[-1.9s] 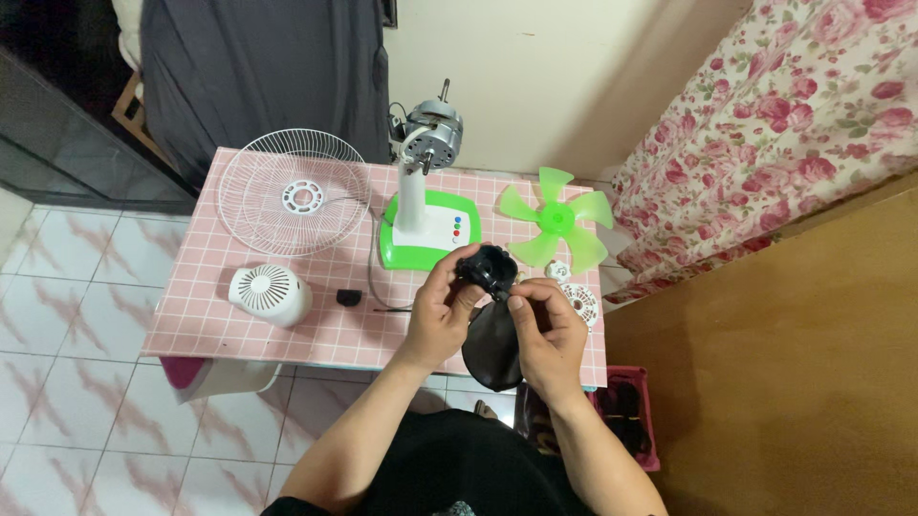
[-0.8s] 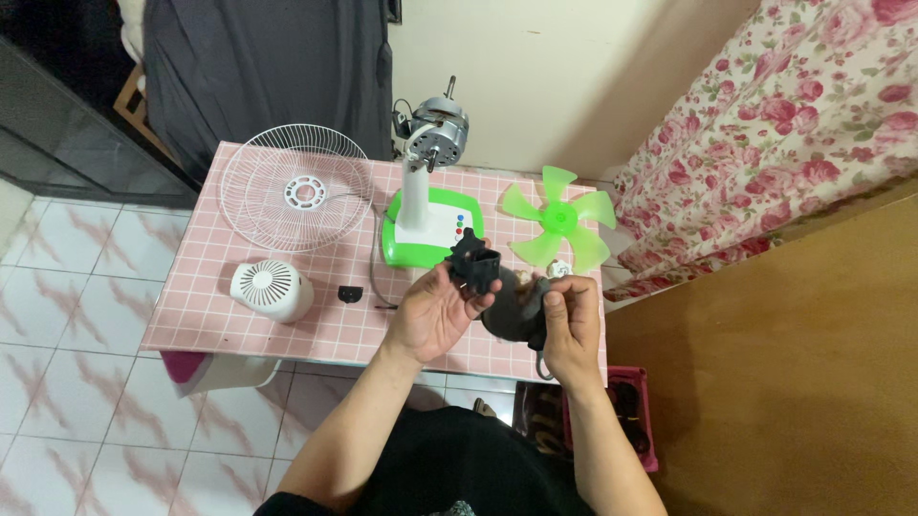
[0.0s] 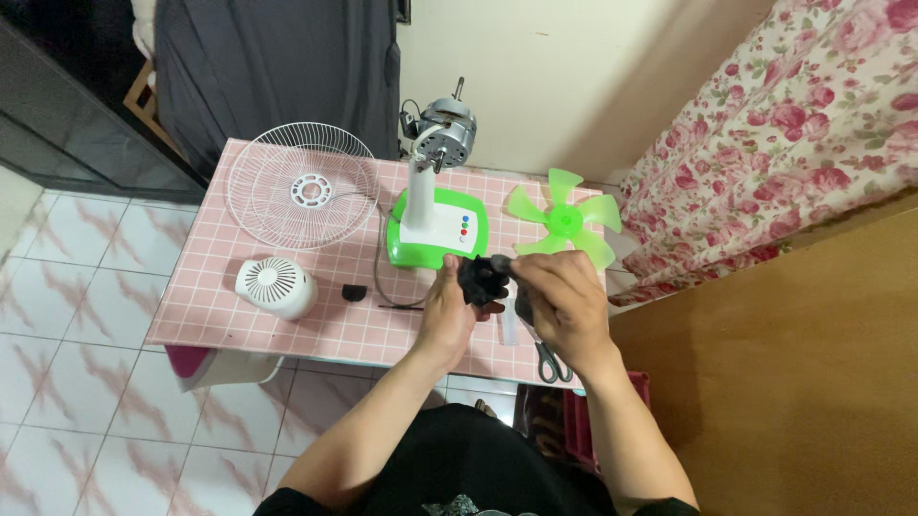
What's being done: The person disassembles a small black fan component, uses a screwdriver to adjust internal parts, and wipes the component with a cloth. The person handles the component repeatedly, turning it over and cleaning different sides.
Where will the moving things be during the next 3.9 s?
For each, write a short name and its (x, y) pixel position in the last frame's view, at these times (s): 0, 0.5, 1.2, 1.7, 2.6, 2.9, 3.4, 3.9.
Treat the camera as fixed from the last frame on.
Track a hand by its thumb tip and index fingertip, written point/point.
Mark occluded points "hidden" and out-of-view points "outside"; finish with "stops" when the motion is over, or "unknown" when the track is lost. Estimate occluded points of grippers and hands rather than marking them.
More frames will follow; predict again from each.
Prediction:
black plastic fan gearbox housing: (482, 281) (475, 283) (483, 290) (480, 288) (487, 296) (482, 294) (475, 292) (467, 300)
dark grey cleaning cloth: (522, 298) (513, 279) (522, 303) (517, 311) (509, 322) (508, 332) (528, 317) (518, 317)
left hand: (446, 260)/(480, 266) (447, 258)/(474, 269) (456, 262)/(482, 286) (454, 255)/(481, 270) (468, 268)/(484, 270) (460, 265)/(476, 279) (451, 260)/(475, 281) (457, 266)/(480, 286)
right hand: (524, 279)/(518, 263) (529, 294)/(511, 275) (528, 300)/(513, 283) (524, 315)/(506, 297) (506, 281)/(513, 270) (506, 295)/(515, 284) (528, 291)/(535, 280) (522, 295)/(524, 281)

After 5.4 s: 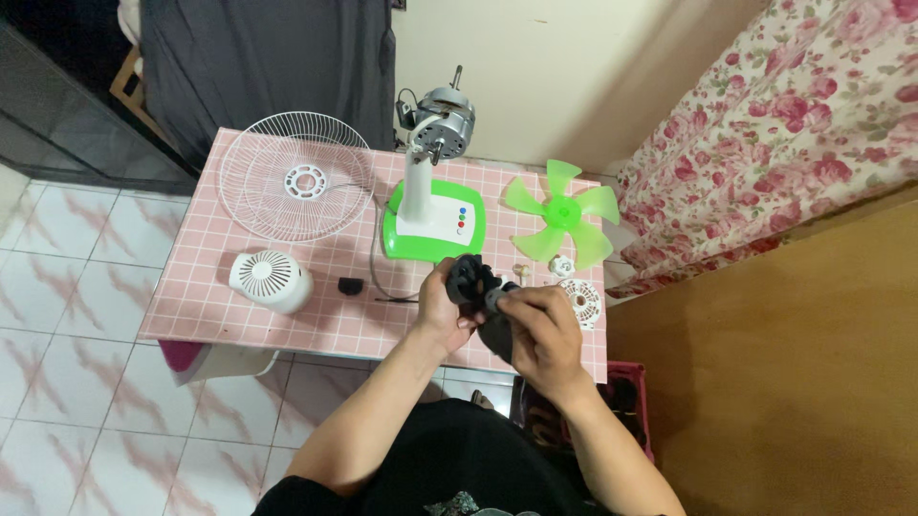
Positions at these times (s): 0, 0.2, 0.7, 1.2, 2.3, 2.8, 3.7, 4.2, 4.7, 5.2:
black plastic fan gearbox housing: (470, 284) (469, 282) (476, 287) (479, 288) (490, 307) (483, 304) (499, 272) (507, 273) stops
dark grey cleaning cloth: (496, 324) (505, 321) (512, 317) (501, 323) (528, 339) (543, 316) (523, 329) (525, 332) (526, 338) (547, 337)
left hand: (449, 255)/(480, 274) (451, 256)/(476, 272) (461, 257)/(482, 278) (460, 254)/(482, 267) (488, 273)/(502, 288) (475, 260)/(494, 287) (487, 277)/(484, 248) (513, 299)/(497, 250) (509, 299)/(497, 260) (497, 286)/(504, 258)
right hand: (514, 308)/(508, 300) (520, 304)/(511, 294) (523, 307)/(518, 301) (520, 313)/(516, 306) (536, 315)/(529, 304) (554, 295)/(550, 280) (535, 310)/(545, 290) (536, 299)/(546, 284) (535, 307)/(541, 290) (553, 297)/(556, 281)

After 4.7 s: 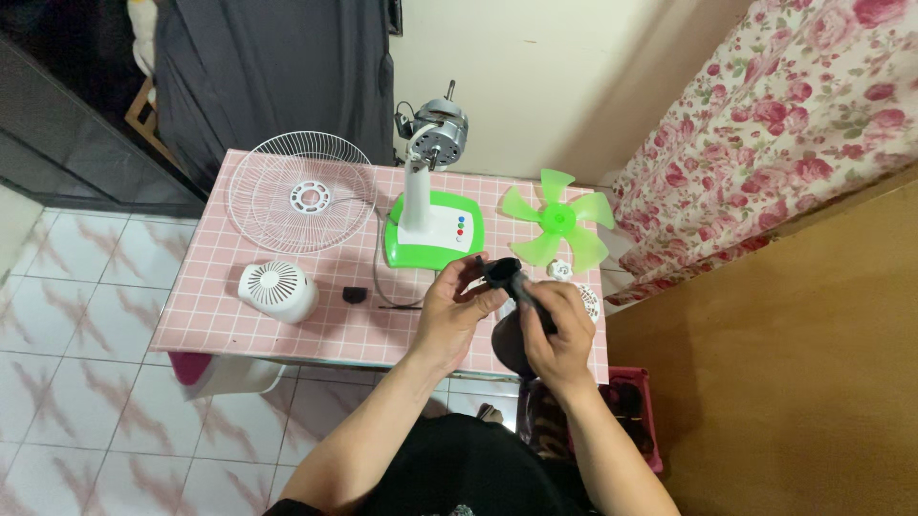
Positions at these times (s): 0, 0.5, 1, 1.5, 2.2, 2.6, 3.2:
black plastic fan gearbox housing: (499, 274) (500, 275) (495, 267) (495, 260) (491, 252) (494, 260) (494, 261)
dark grey cleaning cloth: (516, 331) (537, 330) (536, 321) (529, 310) (529, 311) (518, 307) (514, 319)
left hand: (499, 295)/(487, 259) (487, 282)/(493, 256) (487, 274)/(495, 245) (498, 273)/(494, 234) (481, 254)/(492, 234) (469, 248)/(499, 244) (465, 253)/(490, 247)
right hand: (525, 301)/(529, 283) (541, 291)/(543, 275) (537, 289)/(540, 268) (526, 279)/(527, 261) (532, 279)/(530, 260) (521, 281)/(523, 262) (518, 284)/(522, 267)

